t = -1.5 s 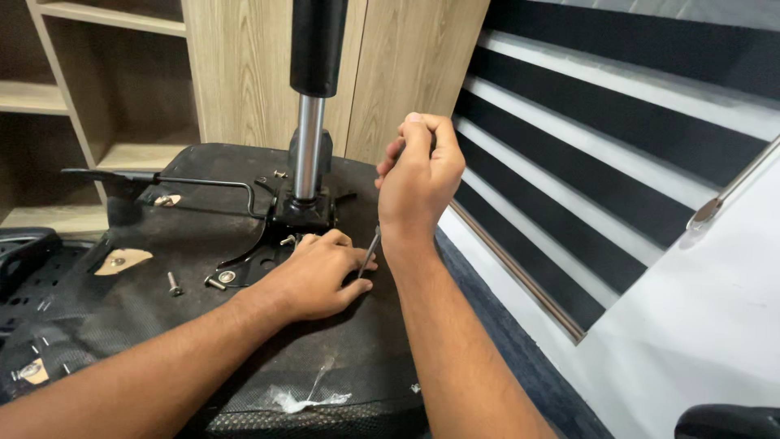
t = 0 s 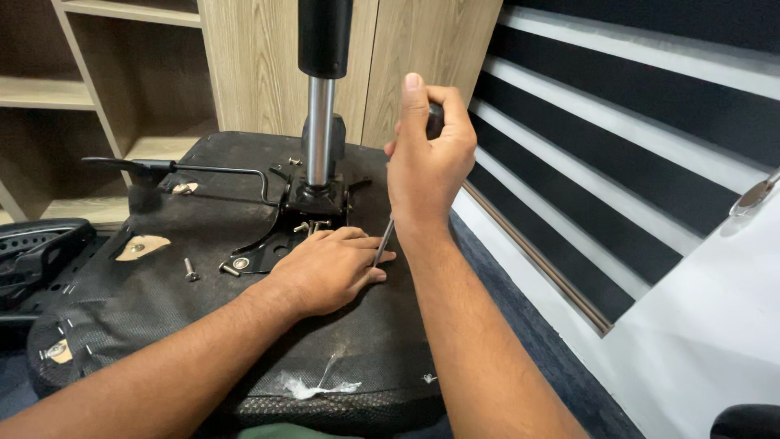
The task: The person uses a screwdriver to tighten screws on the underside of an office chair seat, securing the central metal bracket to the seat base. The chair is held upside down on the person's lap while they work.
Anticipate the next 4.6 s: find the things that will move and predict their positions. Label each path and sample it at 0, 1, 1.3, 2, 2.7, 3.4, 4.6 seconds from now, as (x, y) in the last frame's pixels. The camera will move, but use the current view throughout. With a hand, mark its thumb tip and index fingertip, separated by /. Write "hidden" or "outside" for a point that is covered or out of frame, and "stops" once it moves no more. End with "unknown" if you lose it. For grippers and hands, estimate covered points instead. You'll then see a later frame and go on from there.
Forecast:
left hand: (384, 279)/(389, 260) (381, 281)/(385, 248) (340, 277)/(377, 229) (387, 275)/(379, 243) (382, 275)/(385, 251) (383, 274)/(386, 253) (385, 270)/(379, 231)
right hand: (411, 76)/(400, 107) (422, 80)/(404, 115) (436, 80)/(417, 115) (432, 77)/(414, 114) (424, 76)/(411, 108) (433, 75)/(416, 111) (441, 80)/(419, 128)

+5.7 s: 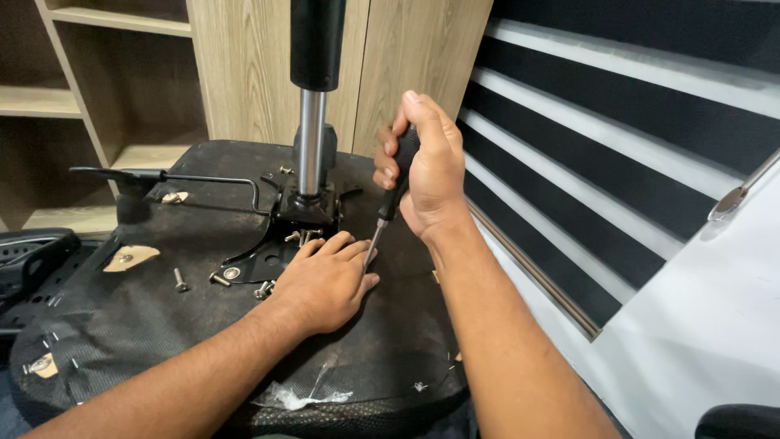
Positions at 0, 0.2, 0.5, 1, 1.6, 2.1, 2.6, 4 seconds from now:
black-handled screwdriver: (394, 193) (390, 196) (369, 249) (391, 198) stops
right hand: (413, 94)/(402, 130) (407, 90)/(401, 116) (396, 102)/(390, 111) (426, 98)/(395, 111) (412, 102)/(392, 122) (418, 104)/(381, 103) (430, 118)/(398, 111) (397, 117)/(399, 121)

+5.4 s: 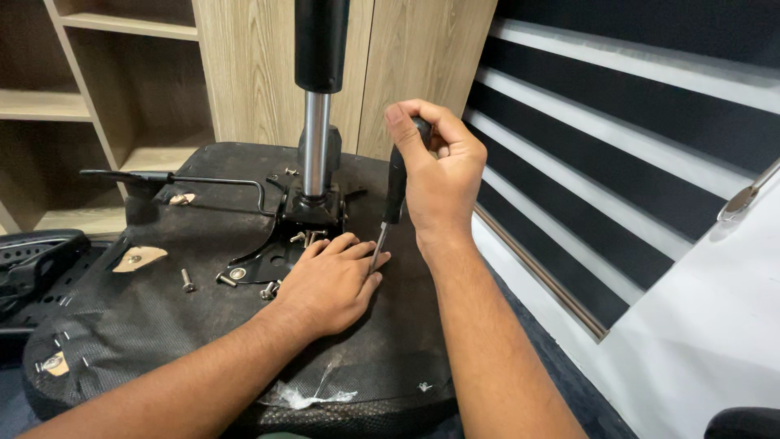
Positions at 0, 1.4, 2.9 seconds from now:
right hand: (390, 112)/(393, 113) (371, 129)/(384, 120) (394, 117)/(391, 117)

